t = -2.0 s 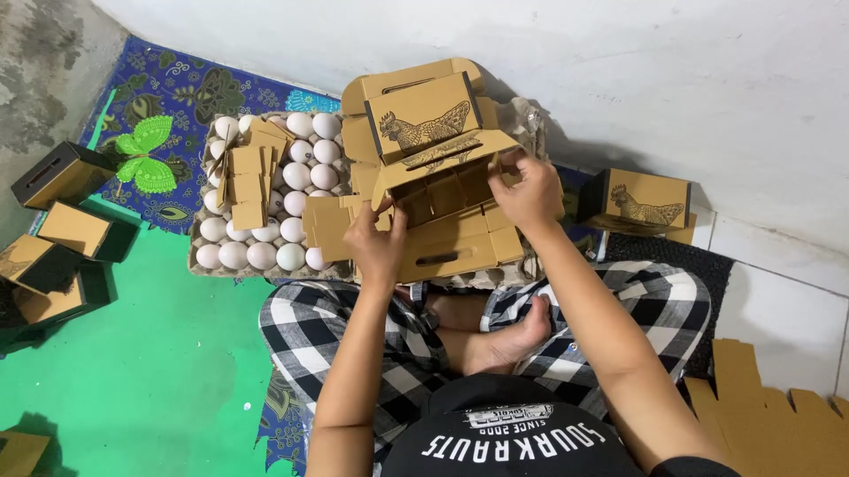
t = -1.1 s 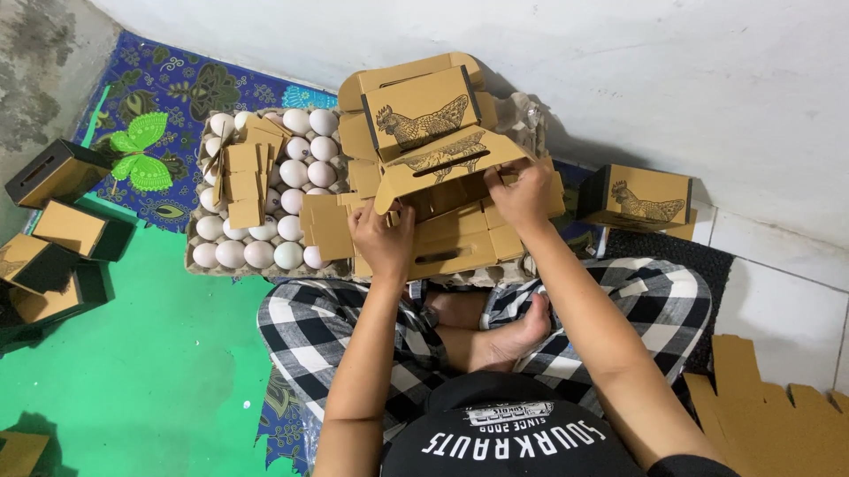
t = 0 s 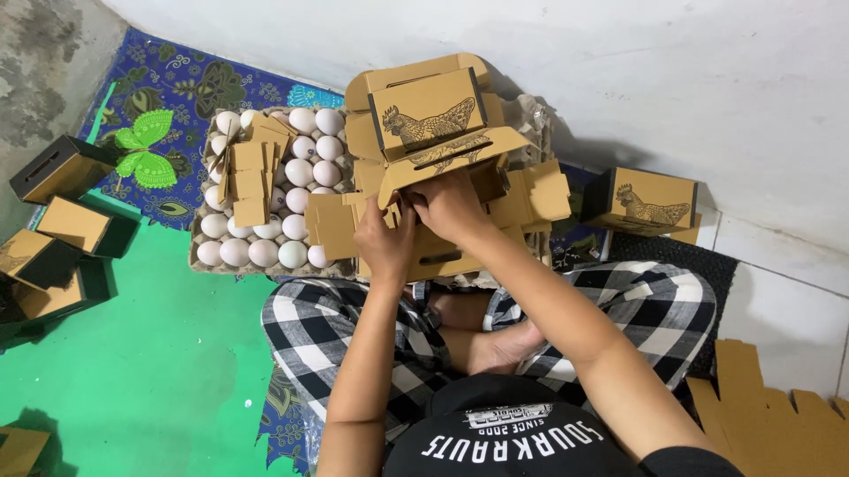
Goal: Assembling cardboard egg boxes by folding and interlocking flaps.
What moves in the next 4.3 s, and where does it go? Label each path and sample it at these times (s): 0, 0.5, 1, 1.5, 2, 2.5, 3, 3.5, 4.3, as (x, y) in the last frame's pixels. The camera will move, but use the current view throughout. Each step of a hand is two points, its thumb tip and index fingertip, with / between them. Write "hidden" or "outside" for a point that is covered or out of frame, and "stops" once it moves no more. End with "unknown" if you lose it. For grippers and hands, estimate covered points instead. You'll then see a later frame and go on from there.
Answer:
brown cardboard egg box with hen print: (448, 170) (451, 174) (449, 179) (454, 178) (457, 178) (457, 193) (454, 197) (452, 194) (452, 183)
left hand: (402, 201)/(390, 191) (409, 209)/(393, 190) (369, 216)/(351, 158) (398, 234)/(399, 147) (416, 259)/(413, 173) (440, 251)/(421, 191) (428, 259)/(424, 203) (416, 244)/(420, 195) (430, 212)/(409, 163)
right hand: (406, 198)/(408, 199) (413, 196)/(412, 199) (506, 165)/(499, 165) (499, 165)/(495, 124) (498, 183)/(492, 145) (490, 231)/(490, 173) (486, 239)/(489, 183) (487, 220)/(491, 178) (493, 176)/(492, 155)

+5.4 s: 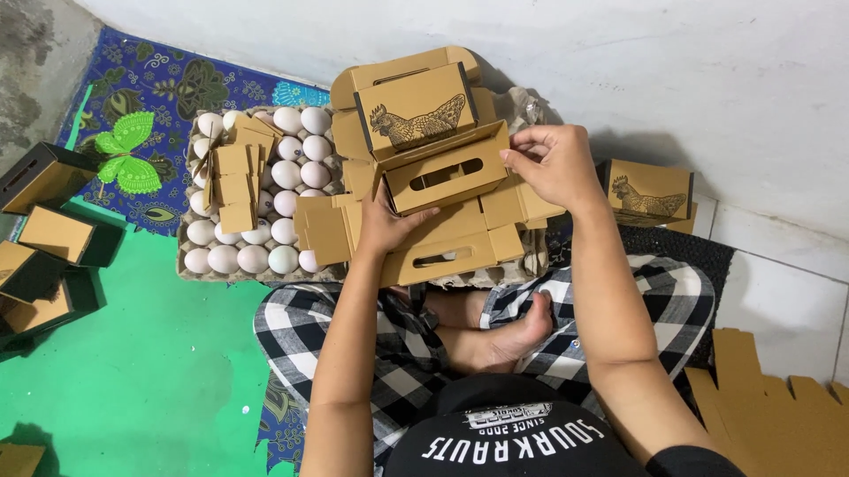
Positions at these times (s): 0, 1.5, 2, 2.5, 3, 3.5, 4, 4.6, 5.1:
left hand: (438, 215)/(405, 173) (436, 217)/(403, 176) (434, 213)/(406, 169) (415, 209)/(378, 152) (412, 214)/(375, 144) (408, 213)/(373, 151) (408, 209)/(377, 162) (404, 203)/(378, 162) (409, 206)/(381, 171)
right hand: (508, 159)/(509, 147) (392, 175)/(390, 198) (439, 173)/(406, 101) (478, 187)/(490, 106) (472, 195)/(480, 124) (473, 193)/(480, 135) (473, 190)/(479, 139) (471, 184)/(476, 138) (470, 186)/(481, 128)

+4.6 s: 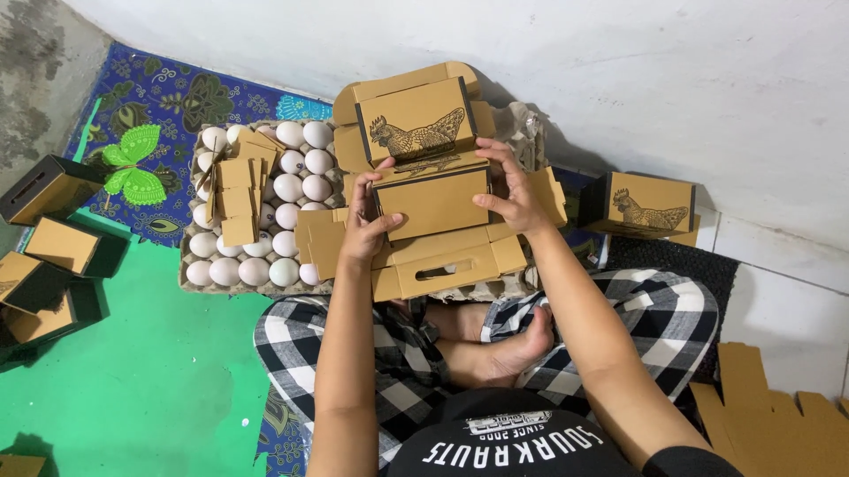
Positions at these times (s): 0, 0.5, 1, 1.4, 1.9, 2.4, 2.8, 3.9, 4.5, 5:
brown cardboard egg box with hen print: (432, 197) (433, 196) (442, 192) (442, 203) (441, 207) (440, 215) (444, 219) (440, 215) stops
left hand: (403, 215)/(378, 176) (408, 219)/(380, 184) (442, 205)/(399, 210) (422, 219)/(390, 214) (421, 227)/(385, 215) (443, 217)/(441, 186) (445, 218)/(438, 180) (402, 211)/(395, 181) (414, 215)/(403, 181) (387, 224)/(382, 201)
right hand: (469, 197)/(473, 152) (468, 200)/(479, 143) (450, 196)/(480, 166) (481, 197)/(479, 177) (474, 223)/(479, 187) (435, 247)/(447, 179) (420, 266)/(451, 185) (450, 257)/(471, 186) (434, 262)/(467, 181) (519, 201)/(507, 185)

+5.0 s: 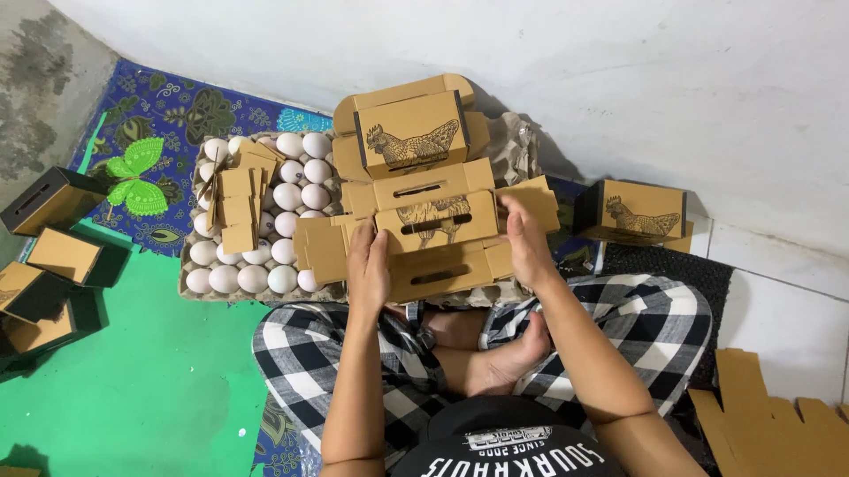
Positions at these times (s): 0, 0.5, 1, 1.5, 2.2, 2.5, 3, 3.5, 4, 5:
brown cardboard egg box with hen print: (436, 223) (428, 211) (442, 227) (453, 204) (456, 203) (454, 202) (448, 205) (450, 220) (430, 176) (405, 122)
brown cardboard egg box with hen print: (411, 133) (411, 133) (411, 133) (411, 133) (411, 133) (411, 133) (411, 133) (411, 133) (411, 133) (411, 162)
left hand: (383, 235)/(379, 211) (370, 234)/(359, 207) (366, 223)/(385, 224) (406, 261)/(393, 230) (395, 244)/(397, 236) (389, 240)/(396, 236) (404, 260)/(391, 223) (399, 258)/(381, 214) (379, 202)/(369, 174) (338, 150)/(352, 146)
right hand: (514, 211)/(503, 194) (502, 238)/(490, 210) (460, 266)/(454, 225) (505, 207)/(518, 175) (508, 207)/(521, 183) (506, 209)/(522, 185) (499, 221)/(513, 186) (546, 201)/(515, 207) (463, 176)/(491, 164) (471, 111)/(474, 115)

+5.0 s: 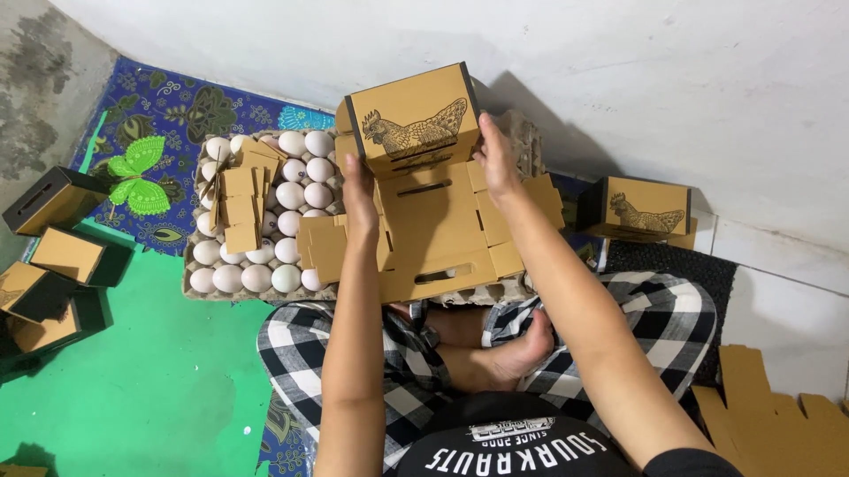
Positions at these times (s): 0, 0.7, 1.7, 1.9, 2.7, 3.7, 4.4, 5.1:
brown cardboard egg box with hen print: (413, 118) (488, 141) (688, 187) (686, 189) (702, 188) stops
brown cardboard egg box with hen print: (419, 159) (489, 186) (664, 226) (660, 226) (662, 213) stops
left hand: (346, 146)/(359, 142) (438, 180)/(430, 159) (646, 191)/(624, 185) (646, 197)/(625, 190) (619, 218)/(619, 181) (412, 302)/(409, 238) (400, 259)/(399, 240) (400, 240)/(402, 237)
right hand: (480, 108)/(482, 112) (566, 151)/(552, 148) (768, 212)/(739, 219) (761, 212)/(732, 219) (656, 174)/(655, 172) (485, 284)/(468, 235) (478, 244)/(476, 231) (466, 221)/(477, 219)

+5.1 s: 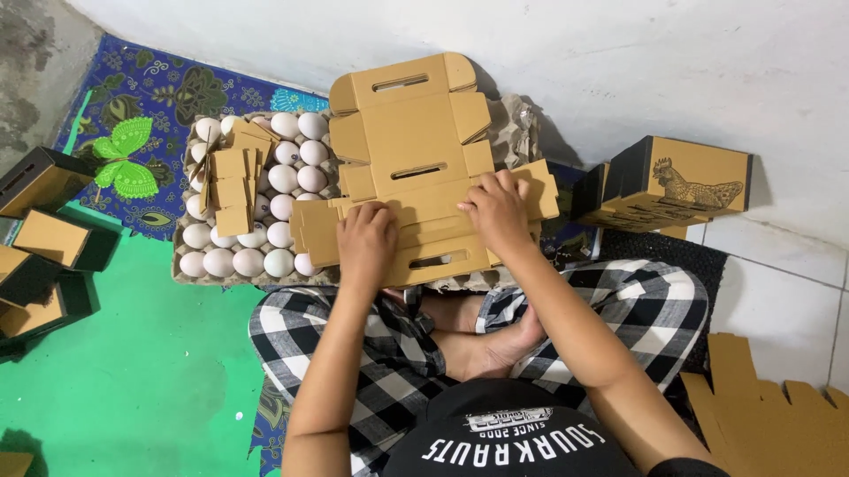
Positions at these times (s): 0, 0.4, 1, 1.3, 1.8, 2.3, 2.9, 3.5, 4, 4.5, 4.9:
flat die-cut cardboard box blank: (419, 178) (421, 176) (418, 175) (420, 172) (422, 173) (420, 170) (416, 171) (417, 170) (418, 169) (418, 165) (418, 159)
left hand: (390, 223)/(392, 221) (433, 236)/(394, 220) (399, 239)/(390, 215) (400, 236)/(394, 210) (433, 248)/(409, 207) (414, 240)/(356, 209) (444, 241)/(435, 204) (415, 244)/(376, 205) (380, 255)/(352, 217) (348, 240)/(318, 242) (353, 185)/(315, 192)
right hand: (457, 206)/(469, 204) (436, 234)/(470, 200) (489, 209)/(491, 175) (401, 276)/(412, 213) (409, 280)/(424, 208) (460, 238)/(494, 183) (432, 257)/(460, 191) (461, 236)/(491, 182) (486, 218)/(491, 224) (497, 192)/(522, 168) (471, 140)/(497, 116)

